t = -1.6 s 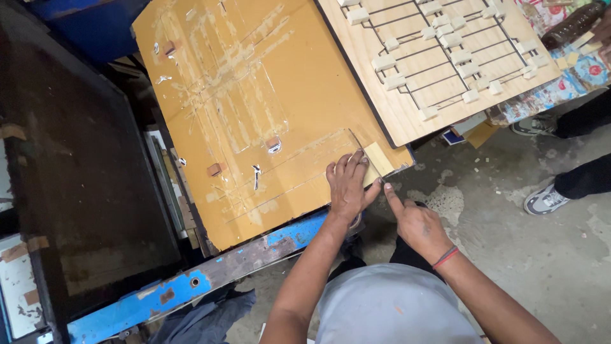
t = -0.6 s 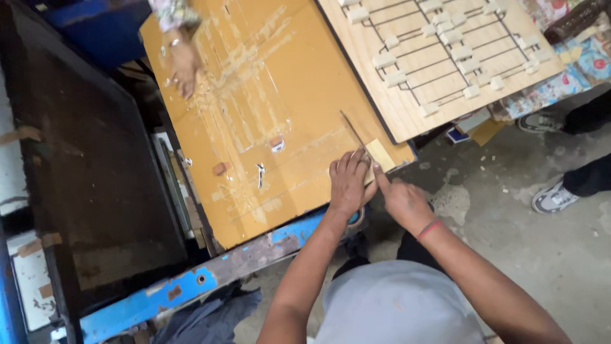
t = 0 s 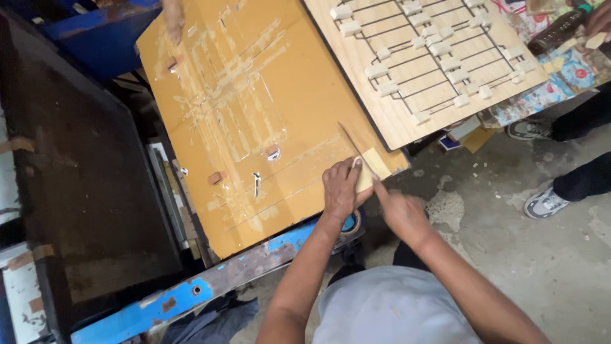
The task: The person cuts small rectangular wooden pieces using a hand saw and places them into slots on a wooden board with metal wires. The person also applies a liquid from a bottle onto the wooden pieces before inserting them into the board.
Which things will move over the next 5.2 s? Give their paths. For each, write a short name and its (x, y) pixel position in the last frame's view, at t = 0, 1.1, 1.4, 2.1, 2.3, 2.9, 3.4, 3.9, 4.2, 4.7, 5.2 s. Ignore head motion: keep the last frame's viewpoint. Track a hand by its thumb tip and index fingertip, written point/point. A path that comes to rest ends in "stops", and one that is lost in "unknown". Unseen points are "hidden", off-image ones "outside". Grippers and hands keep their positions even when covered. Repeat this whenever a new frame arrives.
thin hand saw blade: (359, 153) (384, 181) (384, 179) (398, 160) (416, 171) (379, 170) (379, 166) (377, 168) (368, 157) (361, 153) (361, 145)
large pale rectangular block: (367, 173) (372, 174) (371, 171) (324, 172) (323, 177) stops
small pale cut piece: hidden hidden hidden (375, 153) (374, 153) (380, 172) (377, 171) (378, 169) (378, 165) (372, 167) (344, 135)
left hand: (374, 188)/(360, 160) (377, 185)/(363, 159) (376, 186)/(362, 157) (375, 172)/(354, 153) (385, 166)/(372, 150) (376, 181)/(376, 174) (370, 180)/(368, 171) (378, 181)/(375, 175) (377, 179)/(375, 171) (376, 184)/(373, 176) (371, 183)/(372, 173)
right hand: (399, 203)/(385, 173) (407, 214)/(392, 186) (410, 214)/(392, 185) (414, 212)/(414, 185) (427, 227)/(430, 202) (408, 224)/(399, 196) (406, 221)/(396, 192) (408, 220)/(392, 189) (409, 217)/(393, 187) (403, 211)/(387, 185) (394, 197)/(381, 171)

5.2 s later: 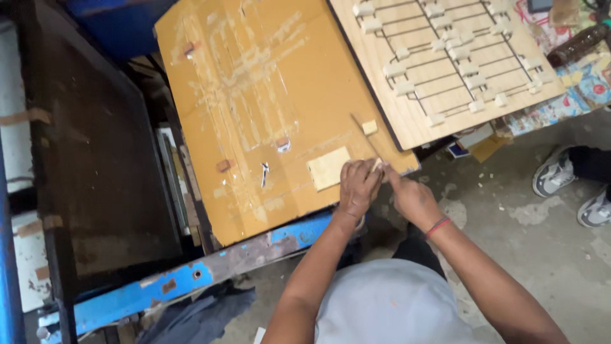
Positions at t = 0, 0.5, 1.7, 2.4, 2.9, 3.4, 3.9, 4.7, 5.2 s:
thin hand saw blade: (369, 141) (373, 160) (358, 151) (354, 145) (454, 152) (502, 154) (542, 125) (597, 90) (507, 95)
left hand: (378, 179)/(380, 168) (376, 175)/(373, 171) (379, 178)/(376, 178) (376, 176)/(373, 172) (383, 145)/(361, 125) (369, 141)/(366, 134) (462, 94)/(467, 74) (574, 21)/outside (391, 152)/(383, 150)
right hand: (400, 194)/(389, 167) (402, 209)/(390, 183) (410, 206)/(390, 180) (397, 192)/(380, 167) (460, 204)/(462, 179) (520, 213)/(524, 183) (568, 175)/(574, 147) (600, 131)/(605, 108) (518, 122)/(517, 107)

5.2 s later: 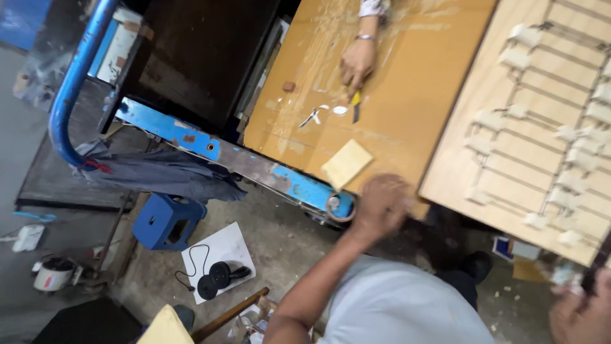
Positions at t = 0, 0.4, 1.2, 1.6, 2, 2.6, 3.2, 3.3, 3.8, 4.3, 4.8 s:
thin hand saw blade: (600, 260) (469, 230) (396, 184) (397, 182) (397, 182) (397, 172) (400, 174) (400, 153) (401, 183) (397, 176) (405, 174)
large pale rectangular block: (347, 163) (368, 167) (390, 186) (389, 183) (390, 182) (390, 189) (392, 182) (391, 178) (391, 183) (384, 186) (389, 179)
left hand: (412, 200)/(407, 192) (367, 188)/(362, 159) (387, 203)/(388, 183) stops
right hand: (576, 291)/(594, 279) (431, 290)/(451, 269) (393, 243)/(395, 209) (398, 248)/(398, 212) (399, 249)/(401, 211) (395, 230)/(398, 197) (395, 233)/(400, 200) (395, 232)/(400, 200) (395, 234)/(399, 203) (397, 244)/(400, 213) (399, 244)/(401, 214)

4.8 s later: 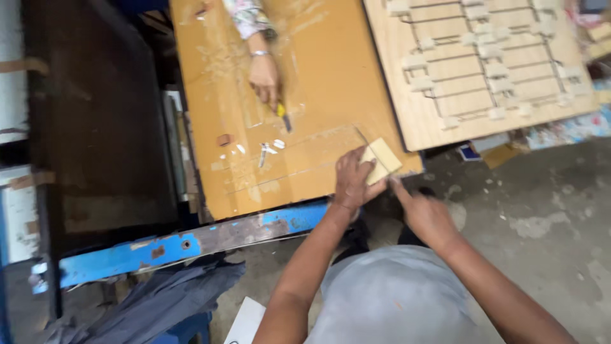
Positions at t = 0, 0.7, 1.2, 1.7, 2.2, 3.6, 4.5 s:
thin hand saw blade: (374, 153) (362, 147) (397, 159) (380, 156) (379, 157) (380, 166) (394, 146)
large pale rectangular block: (380, 161) (368, 161) (323, 166) stops
small pale cut piece: hidden hidden (382, 151) (385, 158) (384, 159) (387, 163) (391, 167)
left hand: (384, 186)/(372, 167) (371, 181)/(359, 165) (377, 161)/(375, 148) (381, 171)/(368, 147) (376, 174)/(372, 163) (378, 174)/(375, 167) (388, 185)/(378, 169)
right hand: (414, 212)/(397, 187) (409, 204)/(389, 177) (419, 211)/(414, 185) (409, 214)/(399, 185) (409, 210)/(398, 183) (408, 215)/(392, 186) (415, 209)/(411, 183)

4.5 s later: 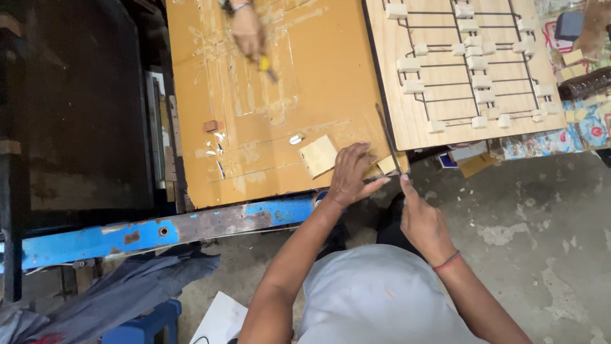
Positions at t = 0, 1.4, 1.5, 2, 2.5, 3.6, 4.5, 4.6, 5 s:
thin hand saw blade: (390, 141) (377, 141) (388, 171) (367, 142) (358, 132) (352, 158) (343, 146) (344, 132) (406, 172)
small pale cut piece: hidden (387, 150) (388, 159) (378, 166) (366, 156) (366, 156) (366, 156) (366, 156) hidden
small pale cut piece: hidden hidden hidden hidden (354, 164) (360, 161) (372, 172) hidden hidden
left hand: (381, 180)/(373, 164) (385, 166)/(381, 163) (384, 166)/(380, 162) (378, 173)/(373, 154) (357, 175)/(355, 167) (357, 172)/(354, 169) (357, 172)/(354, 165) (360, 173)/(353, 161) (394, 171)/(376, 140)
right hand: (406, 205)/(404, 180) (408, 209)/(395, 177) (414, 211)/(398, 177) (400, 189)/(389, 163) (386, 188)/(376, 159) (391, 211)/(373, 181) (380, 195)/(366, 172) (380, 194)/(372, 173) (410, 217)/(412, 194)

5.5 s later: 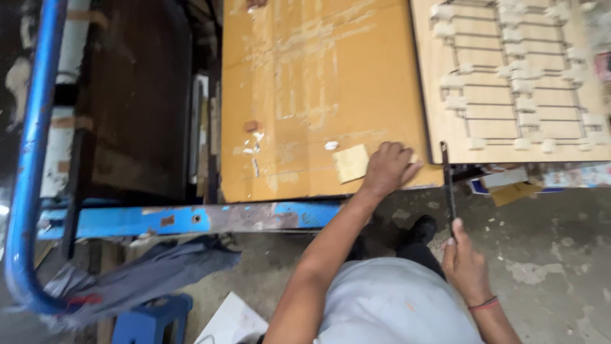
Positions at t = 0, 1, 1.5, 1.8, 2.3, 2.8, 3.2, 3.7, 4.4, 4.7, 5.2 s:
thin hand saw blade: (449, 186) outside outside outside outside outside outside outside outside hidden hidden
large pale rectangular block: (351, 163) (351, 163) (351, 163) (369, 164) (333, 152) (379, 144) (358, 139) outside outside hidden hidden
wooden board with metal wires: (516, 72) (516, 72) (516, 72) (516, 72) (516, 72) (516, 72) (516, 72) (516, 72) (495, 61) (513, 47) (453, 61)
left hand: (419, 165)/(408, 154) outside outside (381, 166)/(352, 154) (387, 165)/(381, 148) (396, 153)/(367, 137) (373, 151)/(354, 123) (579, 137)/(584, 84) (410, 130)/(402, 129) (423, 113)/(414, 116) (361, 132)/(362, 133)
right hand: (440, 248)/(447, 225) outside outside unknown

